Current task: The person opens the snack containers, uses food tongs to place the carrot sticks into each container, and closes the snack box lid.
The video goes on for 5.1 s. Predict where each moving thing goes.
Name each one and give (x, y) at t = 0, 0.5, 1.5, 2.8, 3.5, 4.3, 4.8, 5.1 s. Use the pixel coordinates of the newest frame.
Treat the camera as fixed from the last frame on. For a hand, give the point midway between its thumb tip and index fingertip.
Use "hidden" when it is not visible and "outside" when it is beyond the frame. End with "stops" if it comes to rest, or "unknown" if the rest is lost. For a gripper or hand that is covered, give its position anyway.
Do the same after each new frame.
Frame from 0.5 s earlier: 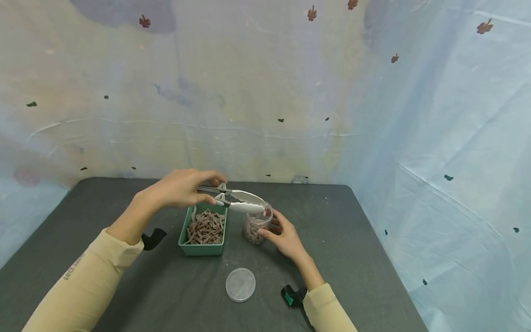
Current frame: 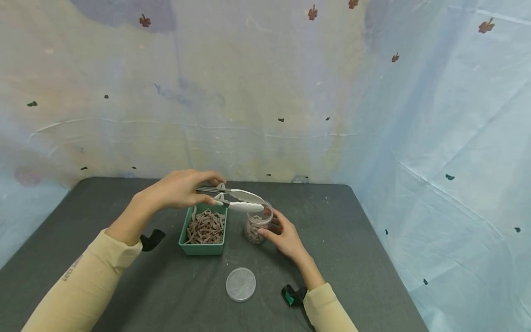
metal tongs with white tips: (228, 197) (211, 198) (182, 211) (189, 219) (187, 217) (186, 211) (199, 197) (216, 192)
bunch of brownish carrot sticks: hidden hidden hidden hidden (208, 223) (209, 217) (224, 199) (242, 196)
left hand: (217, 194) (202, 194) (176, 209) (184, 219) (180, 216) (176, 210) (187, 195) (203, 190)

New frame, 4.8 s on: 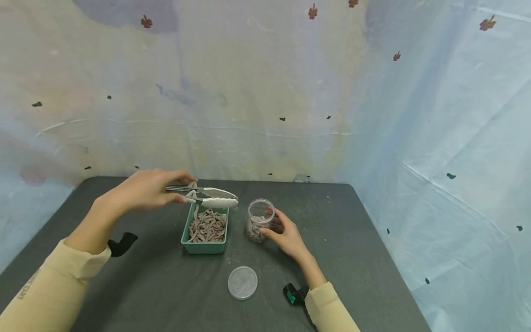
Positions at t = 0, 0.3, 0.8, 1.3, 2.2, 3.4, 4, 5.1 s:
metal tongs with white tips: (200, 196) (216, 191) (234, 194) (233, 195) (193, 199) (190, 216) (190, 219) (189, 220)
bunch of brownish carrot sticks: (225, 197) (243, 194) (260, 199) hidden hidden hidden hidden hidden
left hand: (188, 193) (203, 188) (223, 191) (223, 192) (184, 197) (187, 212) (186, 219) (182, 219)

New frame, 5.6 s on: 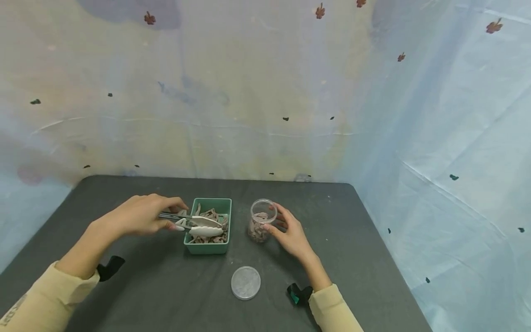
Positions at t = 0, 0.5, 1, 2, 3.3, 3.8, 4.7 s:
metal tongs with white tips: (187, 223) (186, 215) (200, 200) (240, 200) (214, 196) (186, 202) (187, 216)
bunch of brownish carrot sticks: (210, 227) (213, 217) (233, 199) (266, 206) hidden hidden hidden
left hand: (178, 222) (174, 214) (187, 199) (230, 197) (204, 195) (176, 201) (181, 215)

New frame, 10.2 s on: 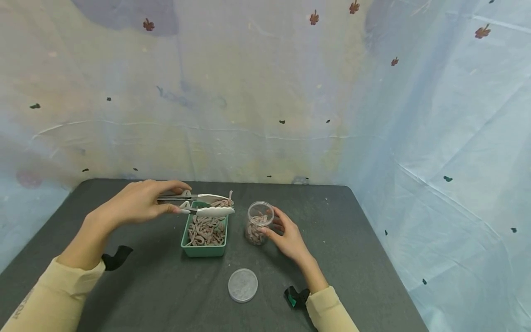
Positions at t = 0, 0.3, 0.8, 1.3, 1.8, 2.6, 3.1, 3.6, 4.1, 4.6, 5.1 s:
metal tongs with white tips: (193, 204) (204, 200) (222, 196) (235, 200) (234, 204) (234, 204) (217, 198) (189, 206) (184, 218) (191, 224) (192, 227)
bunch of brownish carrot sticks: (222, 204) (233, 199) (251, 196) (263, 201) (261, 206) hidden hidden hidden hidden hidden hidden
left hand: (182, 201) (192, 197) (211, 193) (224, 197) (225, 201) (225, 200) (207, 196) (180, 204) (179, 217) (188, 222) (188, 225)

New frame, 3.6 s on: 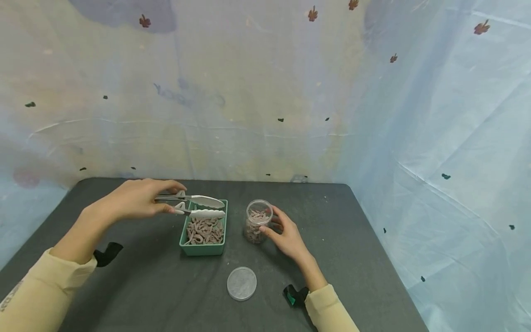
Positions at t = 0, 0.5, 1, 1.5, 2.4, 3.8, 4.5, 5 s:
metal tongs with white tips: (187, 205) (182, 217) (189, 223) (190, 226) (188, 226) (180, 217) (192, 203) (211, 195)
bunch of brownish carrot sticks: hidden hidden hidden (208, 232) (207, 232) (207, 220) (219, 205) (239, 196)
left hand: (178, 203) (177, 216) (186, 221) (186, 224) (185, 226) (171, 216) (181, 202) (200, 194)

